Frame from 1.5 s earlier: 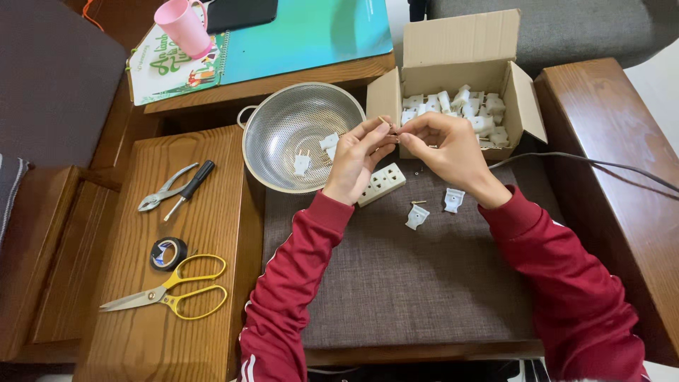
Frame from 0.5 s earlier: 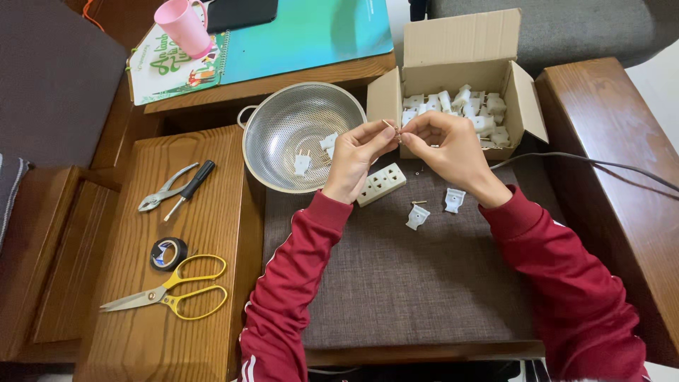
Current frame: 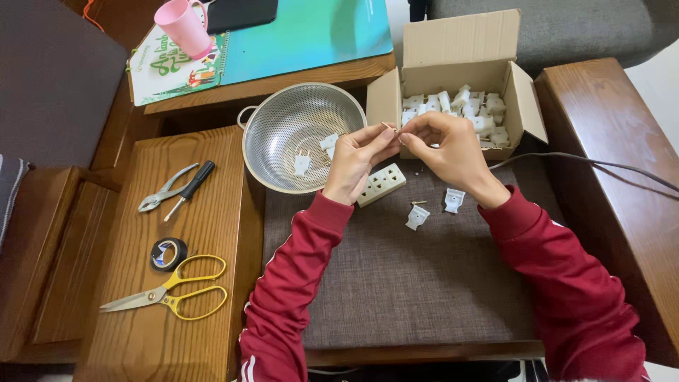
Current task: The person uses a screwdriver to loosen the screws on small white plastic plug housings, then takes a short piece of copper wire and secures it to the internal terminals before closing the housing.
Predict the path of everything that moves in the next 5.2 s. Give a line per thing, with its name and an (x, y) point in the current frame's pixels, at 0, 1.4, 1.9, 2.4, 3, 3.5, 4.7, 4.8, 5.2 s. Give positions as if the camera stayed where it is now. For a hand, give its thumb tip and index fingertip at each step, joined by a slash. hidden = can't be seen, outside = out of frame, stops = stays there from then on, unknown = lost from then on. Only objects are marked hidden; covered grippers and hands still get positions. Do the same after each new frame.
dark electrical cord: (557, 155) (557, 156) (560, 157) (559, 157) (556, 164) (515, 166) (558, 162) stops

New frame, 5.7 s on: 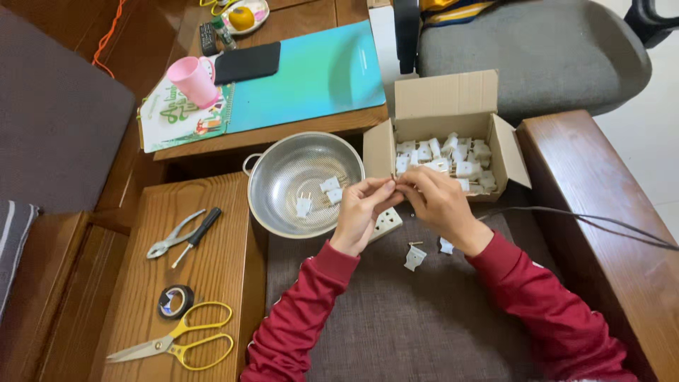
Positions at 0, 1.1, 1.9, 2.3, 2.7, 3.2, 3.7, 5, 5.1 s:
brass plug pin: (394, 179) (392, 178) (392, 178) (386, 174) (381, 171) (378, 172) (377, 170) (389, 175) (385, 173)
left hand: (392, 184)/(395, 179) (392, 183)/(395, 180) (393, 183)/(397, 179) (386, 176)/(389, 171) (379, 175)/(382, 170) (379, 176)/(382, 171) (382, 176)/(385, 170) stops
right hand: (398, 185)/(398, 182) (398, 184)/(396, 182) (397, 183)/(395, 181) (395, 183)/(395, 178) (397, 185)/(395, 182) (395, 186)/(395, 181) (395, 184)/(393, 181) (445, 187)/(453, 187) (470, 229)/(483, 236)

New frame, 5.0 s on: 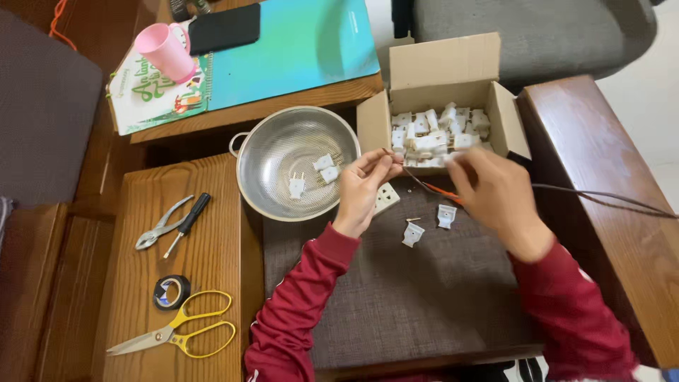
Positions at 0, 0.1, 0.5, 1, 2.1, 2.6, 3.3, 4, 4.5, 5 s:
orange screwdriver: (447, 195) (447, 195) (459, 213) (523, 159) (439, 136) (444, 138) (439, 144) (443, 144) (453, 149) (450, 146)
dark electrical cord: (541, 186) (537, 182) (542, 182) (521, 180) (540, 181) (540, 180) (541, 183) (542, 183) (542, 183) (550, 186)
brass plug pin: (387, 152) (383, 150) (380, 149) (380, 149) (374, 146) (377, 148) (377, 149) (376, 149) (379, 152) (368, 142)
left hand: (388, 158)/(391, 150) (385, 155)/(387, 147) (382, 154)/(386, 147) (382, 159)/(386, 151) (377, 151)/(381, 145) (379, 152)/(382, 146) (378, 152)/(381, 148) (378, 154)/(381, 148) (381, 156)/(384, 151) (371, 148)/(372, 140)
right hand: (447, 163)/(455, 162) (471, 205)/(484, 210) (467, 211)/(470, 198) (546, 145)/(522, 130) (437, 148)/(437, 141) (435, 149)/(434, 143) (438, 151)/(441, 143) (439, 152)/(439, 144) (440, 151)/(438, 146) (442, 158)/(433, 154)

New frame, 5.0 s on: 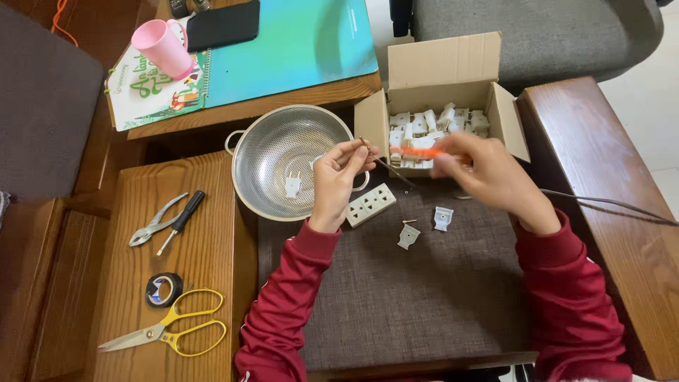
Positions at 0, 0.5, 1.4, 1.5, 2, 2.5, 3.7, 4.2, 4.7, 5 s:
orange screwdriver: (428, 153) (407, 163) (412, 162) (414, 160) (406, 165) (401, 165) (481, 217) hidden hidden hidden
dark electrical cord: (547, 192) (538, 188) (539, 186) (539, 187) (541, 188) (538, 189) (532, 206) (530, 217) (532, 208) (531, 207)
brass plug pin: (364, 143) (383, 153) (390, 156) (390, 154) hidden hidden (381, 153) (392, 161) (392, 158) (397, 164)
left hand: (366, 149)/(368, 141) (390, 160)/(386, 147) (401, 170)/(388, 150) (401, 170)/(390, 152) (399, 171)/(395, 159) (391, 163)/(395, 158) (386, 162)/(388, 154) (396, 169)/(391, 156) (393, 168)/(390, 158) (394, 170)/(396, 164)
right hand: (438, 161)/(429, 157) (400, 169)/(398, 164) (402, 167)/(399, 161) (404, 167)/(402, 162) (398, 174)/(394, 164) (397, 175)/(393, 166) (478, 232)/(491, 208) (402, 170)/(404, 162) (400, 176)/(398, 173) (403, 174)/(401, 168)

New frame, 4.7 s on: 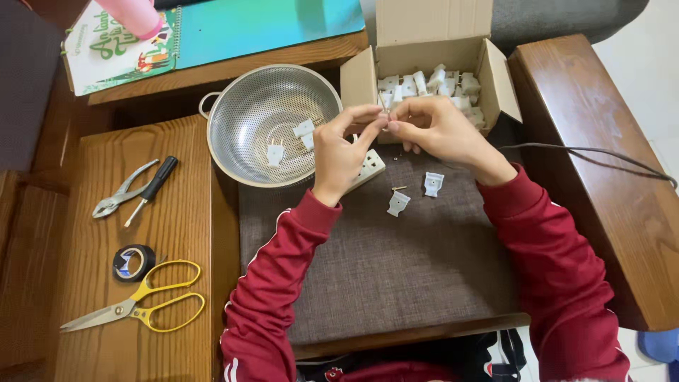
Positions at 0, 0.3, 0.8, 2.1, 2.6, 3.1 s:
orange screwdriver: hidden hidden (480, 174) (488, 172) (504, 105) (416, 108)
dark electrical cord: (536, 145) (535, 145) (543, 145) (520, 146) stops
brass plug pin: (383, 105) (389, 111) (421, 71) (369, 143) stops
brass plug pin: (399, 188) (399, 188) hidden (358, 103) (349, 101) (339, 98)
left hand: (385, 118)/(381, 106) (386, 121)/(387, 113) (396, 189)/(392, 190) (359, 113)/(361, 102) (353, 111)/(354, 102) (347, 111)/(352, 100)
right hand: (391, 130)/(389, 127) (395, 127)/(392, 121) (414, 100)/(418, 106) (493, 184)/(514, 178) (524, 104)/(513, 93) (439, 96)/(437, 101)

